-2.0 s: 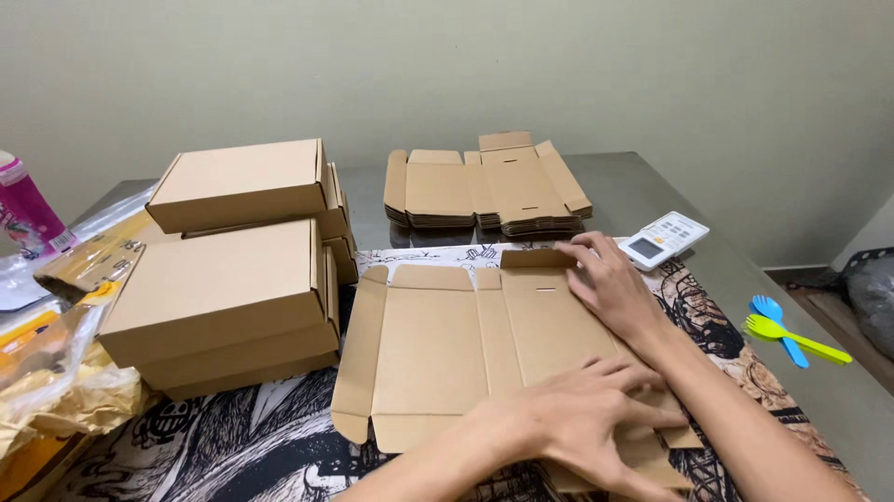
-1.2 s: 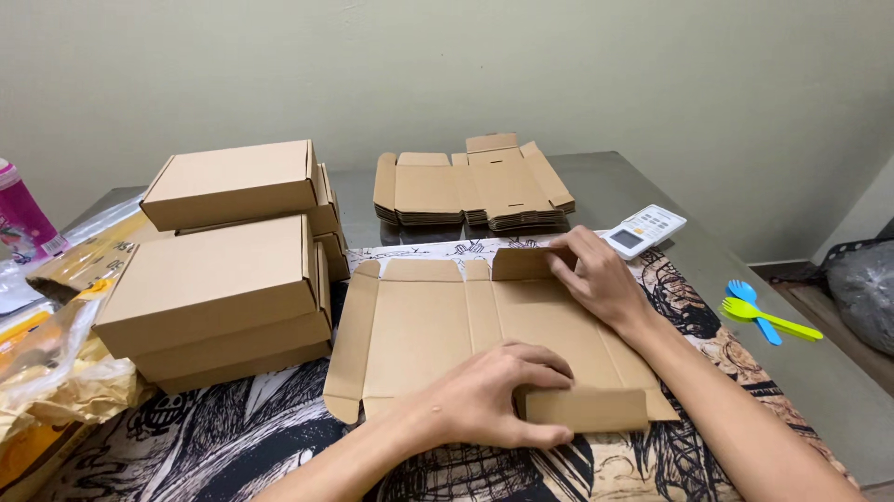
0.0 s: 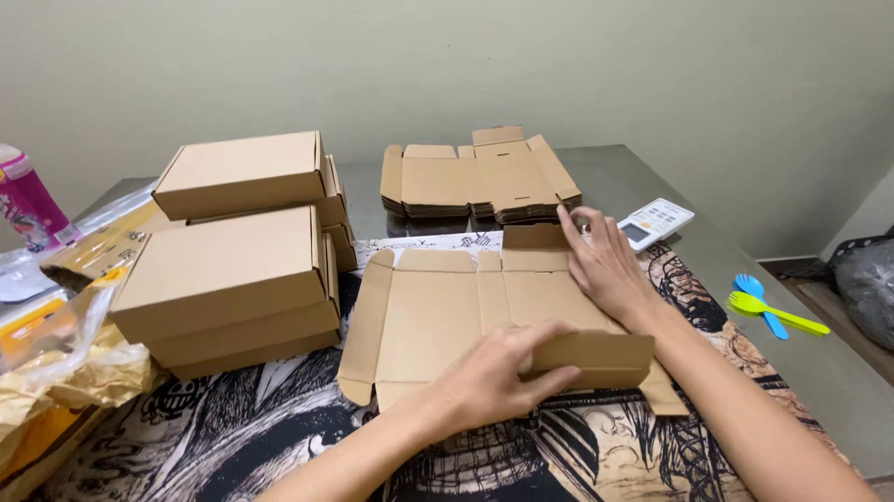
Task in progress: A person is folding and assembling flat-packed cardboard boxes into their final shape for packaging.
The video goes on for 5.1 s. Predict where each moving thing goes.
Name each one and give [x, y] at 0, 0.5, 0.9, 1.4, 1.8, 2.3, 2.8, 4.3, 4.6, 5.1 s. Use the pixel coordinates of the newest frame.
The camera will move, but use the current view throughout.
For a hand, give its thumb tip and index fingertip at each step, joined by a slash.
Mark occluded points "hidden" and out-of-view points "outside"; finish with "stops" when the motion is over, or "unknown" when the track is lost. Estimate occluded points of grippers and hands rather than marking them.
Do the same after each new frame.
brown cardboard mailer box blank: [497, 312] [509, 331] [501, 333] [508, 321] [507, 325] [502, 332] [506, 343] [506, 345] [506, 350] [506, 354]
left hand: [575, 376]/[580, 342] outside/[628, 432] [552, 472]/[593, 405] [517, 374]/[531, 360] [538, 464]/[564, 405] [512, 460]/[537, 388] [448, 383]/[446, 372] [382, 399]/[403, 376] [384, 399]/[404, 375] [400, 421]/[418, 372]
right hand: [575, 258]/[562, 206] [551, 265]/[527, 253] [507, 273]/[487, 246] [514, 275]/[499, 259] [511, 281]/[495, 267] [459, 262]/[453, 242] [449, 262]/[453, 265] [446, 282]/[383, 264] [426, 278]/[382, 269] [421, 283]/[384, 268]

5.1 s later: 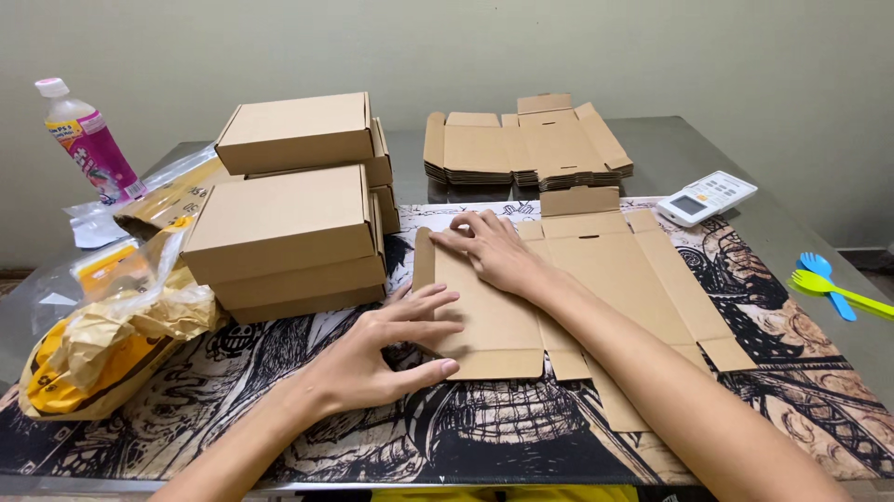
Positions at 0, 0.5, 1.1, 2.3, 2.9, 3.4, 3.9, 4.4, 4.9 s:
brown cardboard mailer box blank: [553, 319] [551, 322] [553, 321] [546, 319] [517, 308] [513, 269] [510, 275] [513, 277] [555, 272]
left hand: [452, 372]/[469, 328] [468, 364]/[483, 311] [444, 355]/[456, 305] [469, 254]/[510, 251] [462, 214]/[485, 233] [438, 215]/[475, 214] [427, 213]/[464, 214] [465, 220]/[485, 233] [490, 225]/[506, 232]
right hand: [466, 249]/[430, 233] [472, 240]/[465, 248] [527, 286]/[499, 261] [527, 297]/[524, 282] [519, 292]/[499, 274] [557, 271]/[550, 238] [558, 276]/[513, 260] [559, 273]/[512, 261] [545, 285]/[536, 275]

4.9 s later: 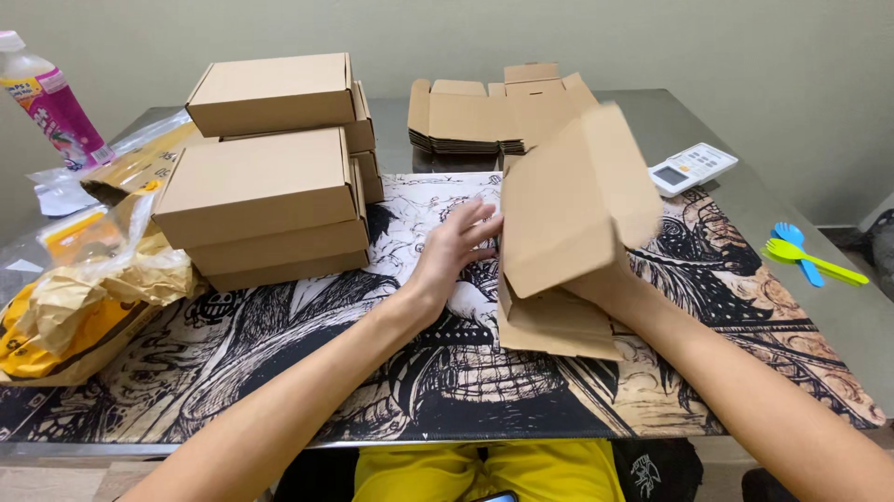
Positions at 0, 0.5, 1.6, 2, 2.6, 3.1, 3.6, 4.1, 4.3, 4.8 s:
brown cardboard mailer box blank: [538, 244] [504, 248] [474, 161] [511, 178] [505, 171] [490, 169] [489, 169] [454, 149] [455, 139] [513, 181]
left hand: [473, 194]/[490, 204] [446, 181]/[467, 195] [401, 168]/[383, 156] [491, 237]/[483, 215] [470, 209]/[455, 195] [459, 194]/[433, 187] [456, 192]/[433, 186] [416, 180]/[395, 176] [417, 177]/[394, 173] [466, 210]/[452, 202]
right hand: [528, 258]/[519, 248] [517, 252]/[489, 228] [578, 184]/[583, 167] [612, 182]/[640, 151] [614, 168]/[644, 134] [628, 175]/[659, 126] [632, 183]/[644, 137] [581, 227]/[576, 163] [578, 207]/[569, 175] [595, 190]/[603, 157]

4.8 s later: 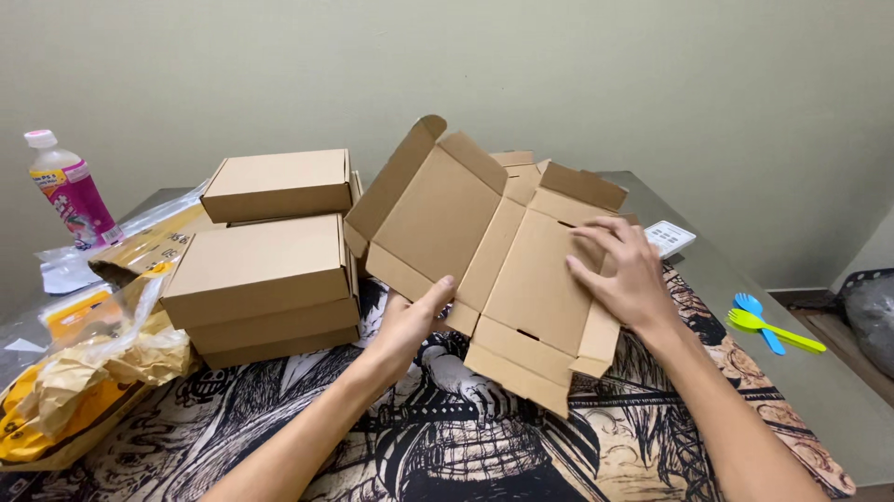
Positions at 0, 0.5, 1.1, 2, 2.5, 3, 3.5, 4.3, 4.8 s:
brown cardboard mailer box blank: [493, 257] [529, 321] [533, 325] [541, 314] [536, 313] [532, 324] [533, 322] [517, 317] [477, 284]
left hand: [451, 283]/[438, 275] [480, 316]/[477, 304] [499, 350]/[486, 307] [490, 339]/[486, 286] [452, 269]/[486, 278] [462, 283]/[449, 251] [458, 286]/[446, 208] [431, 284]/[400, 220] [399, 263]/[351, 220]
right hand: [567, 264]/[572, 235] [565, 280]/[565, 231] [564, 271]/[565, 246] [586, 266]/[592, 242] [578, 255]/[585, 248] [580, 258]/[574, 209] [576, 244]/[601, 185] [574, 255]/[585, 198] [586, 273]/[582, 255]

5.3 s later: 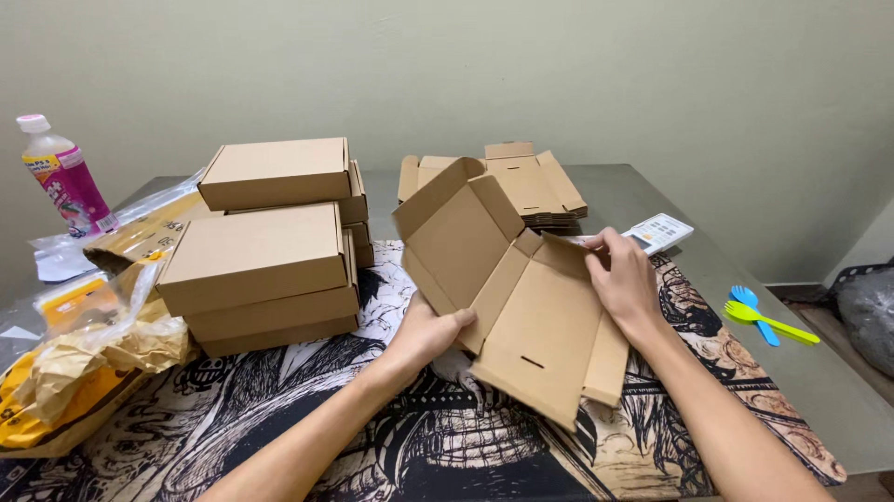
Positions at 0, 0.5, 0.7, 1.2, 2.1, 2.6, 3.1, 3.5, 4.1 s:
brown cardboard mailer box blank: [503, 289] [490, 259] [494, 262] [487, 263] [466, 211] [463, 211] [454, 211] [464, 205] [448, 200]
left hand: [482, 317]/[459, 297] [453, 277]/[439, 267] [462, 274]/[449, 267] [454, 270]/[438, 261] [447, 245]/[449, 239] [448, 244]/[443, 239] [439, 243]/[436, 242] [460, 237]/[483, 254] [439, 233]/[445, 234]
right hand: [594, 260]/[589, 253] [564, 246]/[579, 242] [567, 249]/[581, 229] [602, 219]/[595, 219] [483, 330]/[482, 278] [500, 302]/[489, 281] [489, 309]/[484, 283] [518, 283]/[512, 257] [510, 310]/[496, 272]

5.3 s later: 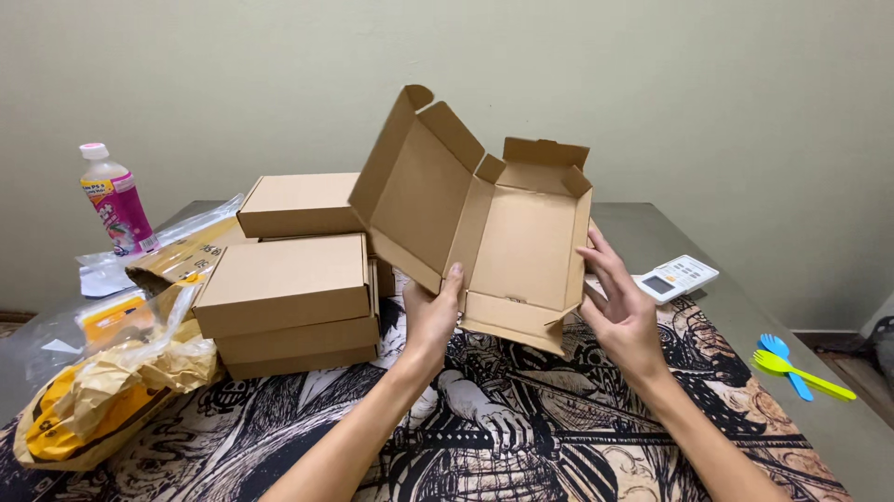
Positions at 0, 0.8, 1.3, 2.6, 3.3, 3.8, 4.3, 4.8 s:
brown cardboard mailer box blank: [472, 231] [485, 234] [494, 222] [497, 232] [504, 215] [489, 243] [495, 244] [570, 240]
left hand: [464, 265]/[448, 255] [491, 286]/[474, 270] [491, 279]/[473, 259] [476, 266]/[456, 246] [489, 284]/[463, 260] [510, 304]/[499, 318] [502, 297]/[486, 306] [506, 297]/[489, 272]
right hand: [577, 308]/[579, 252] [561, 309]/[559, 268] [574, 318]/[541, 278] [550, 325]/[534, 280] [526, 336]/[559, 270] [507, 356]/[528, 311] [509, 352]/[534, 316] [534, 328]/[552, 292]

